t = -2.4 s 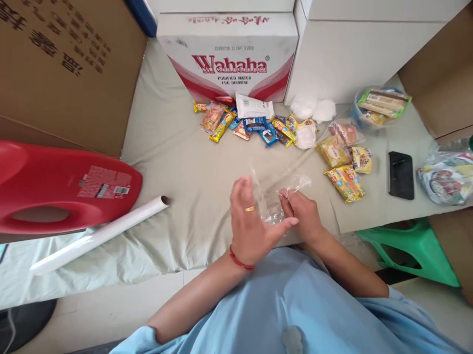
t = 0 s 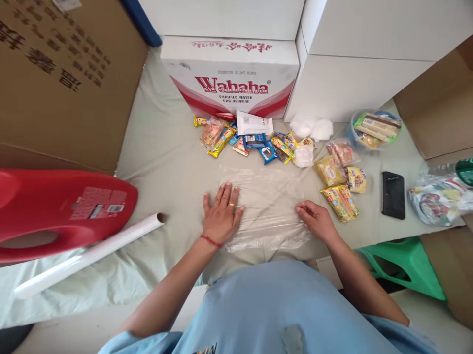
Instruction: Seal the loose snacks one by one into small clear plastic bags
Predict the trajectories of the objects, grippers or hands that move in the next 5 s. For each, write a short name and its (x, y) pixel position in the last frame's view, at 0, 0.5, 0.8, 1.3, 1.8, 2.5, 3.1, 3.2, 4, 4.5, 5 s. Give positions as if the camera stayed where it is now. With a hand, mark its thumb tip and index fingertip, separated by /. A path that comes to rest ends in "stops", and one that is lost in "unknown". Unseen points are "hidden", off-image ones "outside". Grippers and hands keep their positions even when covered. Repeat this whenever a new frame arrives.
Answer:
blue snack packet: (268, 152) (269, 153) (282, 158) (265, 210) (276, 205) (258, 207) stops
blue snack packet: (254, 141) (254, 141) (254, 141) (254, 141) (254, 141) (253, 143) (256, 190) (253, 203) (259, 205) stops
left hand: (242, 206)/(239, 187) (241, 207)/(239, 189) (245, 209)/(238, 188) (235, 208)/(234, 189) (237, 212)/(232, 192) (236, 212)/(232, 191) (237, 211)/(232, 192) (237, 211)/(233, 192) (237, 211)/(233, 192) (235, 211)/(231, 191) (230, 258)/(236, 244)
right hand: (296, 209)/(296, 212) (271, 152)/(278, 152) (288, 156)/(290, 154) (277, 221)/(272, 223) (280, 211)/(270, 201) (255, 160)/(251, 147) (259, 198)/(251, 184) (258, 210)/(247, 197) (265, 212)/(252, 199) (262, 212)/(250, 195) (290, 240)/(284, 233)

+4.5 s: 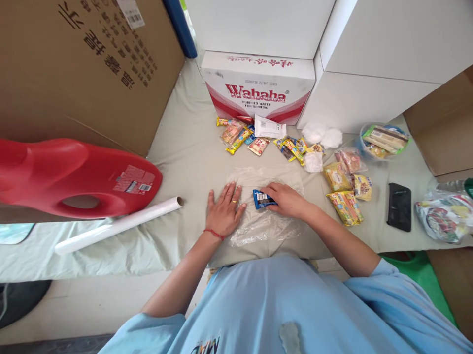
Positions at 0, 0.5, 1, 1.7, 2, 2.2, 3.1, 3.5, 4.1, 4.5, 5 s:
clear plastic sheet: (266, 207) (264, 206) (259, 193) (261, 186) (260, 185) (262, 186) (260, 196) (261, 197) (270, 195) (269, 196) (263, 195)
blue snack packet: (263, 204) (263, 204) (263, 204) (258, 201) (263, 198) (263, 199) (258, 195) (256, 197) (265, 193) (265, 197) (261, 197)
left hand: (244, 204)/(242, 186) (235, 246)/(242, 233) (227, 192)/(226, 202) (229, 205)/(234, 196) (259, 208)/(273, 194) (260, 209)/(274, 197) (242, 207)/(251, 207) (232, 184)/(226, 181) (265, 198)/(267, 194) (265, 209)/(270, 195) (263, 218)/(268, 211)
right hand: (268, 207)/(259, 191) (292, 236)/(288, 230) (287, 189)/(286, 192) (260, 197)/(255, 195) (271, 184)/(263, 185) (266, 168)/(267, 157) (260, 206)/(249, 202) (259, 206)/(253, 207) (269, 213)/(260, 213) (287, 196)/(289, 194) (250, 189)/(247, 189)

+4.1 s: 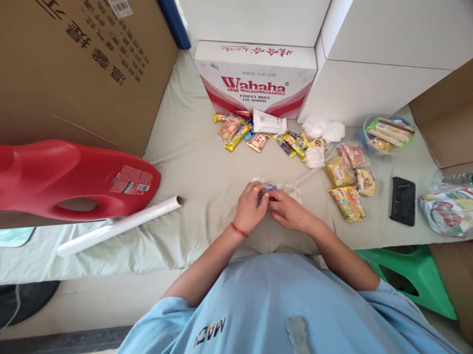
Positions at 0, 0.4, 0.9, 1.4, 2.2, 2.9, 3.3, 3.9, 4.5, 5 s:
clear plastic sheet: (272, 192) (270, 194) (264, 193) (257, 193) (320, 194) (322, 194) stops
blue snack packet: (267, 190) (266, 194) (262, 194) (257, 194) (319, 195) (322, 195) stops
blue snack packet: (267, 189) (266, 193) (262, 193) (257, 193) (319, 194) (322, 194) stops
clear plastic sheet: (315, 157) (315, 157) (315, 157) (315, 157) (315, 157) (302, 175) (284, 205) (276, 205) (273, 218) (279, 219)
left hand: (267, 196)/(269, 191) (267, 206)/(272, 192) (265, 215)/(270, 208) (241, 222)/(246, 219) (260, 215)/(260, 214) (267, 212)/(267, 211) (281, 211)/(281, 214) (273, 209)/(271, 213) (263, 215)/(259, 222) (273, 215)/(266, 211)
right hand: (271, 210)/(262, 211) (289, 192)/(291, 190) (251, 186)/(248, 186) (261, 196)/(259, 191) (324, 187)/(312, 185) (303, 172)/(302, 175) (286, 202)/(285, 202) (284, 208)/(283, 206) (285, 211)/(282, 209) (289, 204)/(290, 205)

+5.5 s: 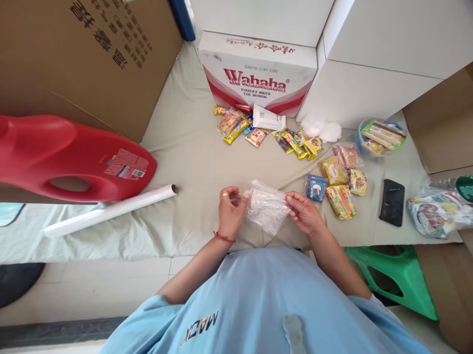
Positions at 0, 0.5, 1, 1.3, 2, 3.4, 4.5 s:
clear plastic sheet: (266, 207) (268, 198) (275, 212) (270, 207) (260, 218) (261, 205) (261, 189)
left hand: (247, 193)/(239, 194) (267, 200)/(262, 205) (239, 210)/(233, 202) (235, 216)/(242, 196) (245, 200)/(248, 219) (220, 187)/(238, 198) (250, 191)/(252, 177)
right hand: (286, 198)/(284, 199) (283, 208)/(282, 202) (306, 200)/(303, 200) (308, 203)/(304, 196) (280, 219)/(277, 203) (291, 211)/(295, 195) (262, 224)/(254, 213)

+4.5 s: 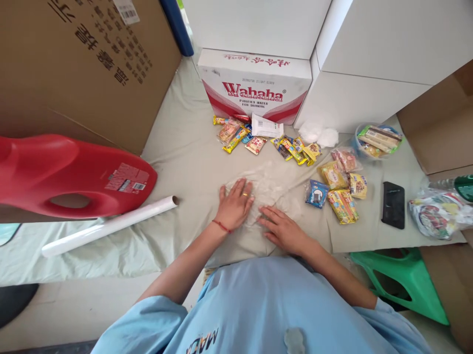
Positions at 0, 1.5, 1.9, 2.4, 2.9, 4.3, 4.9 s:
clear plastic sheet: (262, 197) (254, 203) stops
yellow snack bar: (291, 150) (291, 150) (291, 138) (276, 144) (295, 143) (247, 206) (247, 203)
dark and yellow snack bar: (282, 150) (282, 150) (282, 150) (273, 156) (285, 153) (243, 201) (243, 199)
left hand: (251, 199)/(253, 185) (234, 217)/(232, 198) stops
right hand: (265, 232)/(256, 222) (292, 158)/(293, 152) (295, 148)/(297, 141) (273, 153)/(282, 149) (286, 160)/(289, 155) (255, 212)/(248, 197) (253, 205)/(251, 198)

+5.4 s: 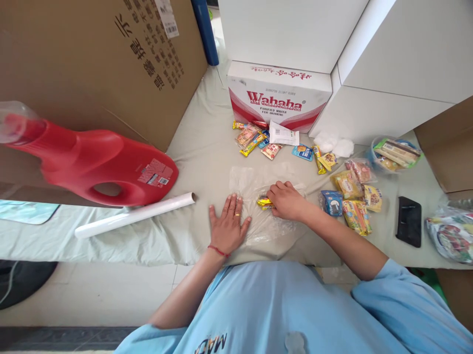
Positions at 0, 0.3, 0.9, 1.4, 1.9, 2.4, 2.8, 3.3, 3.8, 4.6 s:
clear plastic sheet: (268, 205) (268, 205) (268, 205) (271, 204) (269, 206) (273, 209) (273, 209) (273, 209) (273, 207) (270, 191)
yellow snack bar: (265, 202) (279, 195) (262, 205) (269, 199) (269, 199) (269, 199) (269, 199) (269, 202) (274, 201) (274, 201)
dark and yellow snack bar: (266, 206) (280, 201) (259, 200) (276, 203) (276, 203) (276, 203) (276, 203) (273, 211) (276, 207) (276, 207)
left hand: (248, 217)/(243, 198) (248, 217)/(242, 197) (249, 218)/(242, 198) (252, 219)/(243, 198) (243, 197)/(248, 179) (252, 190)/(253, 175) (248, 242)/(252, 230) (248, 251)/(253, 234) (242, 236)/(246, 236) (241, 192)/(240, 194)
right hand: (273, 208)/(270, 199) (286, 201)/(285, 193) (263, 212)/(259, 193) (267, 177)/(259, 173) (295, 216)/(288, 201) (306, 247)/(301, 227) (312, 244)/(309, 234) (278, 205)/(274, 200) (293, 244)/(291, 221) (299, 189)/(295, 189)

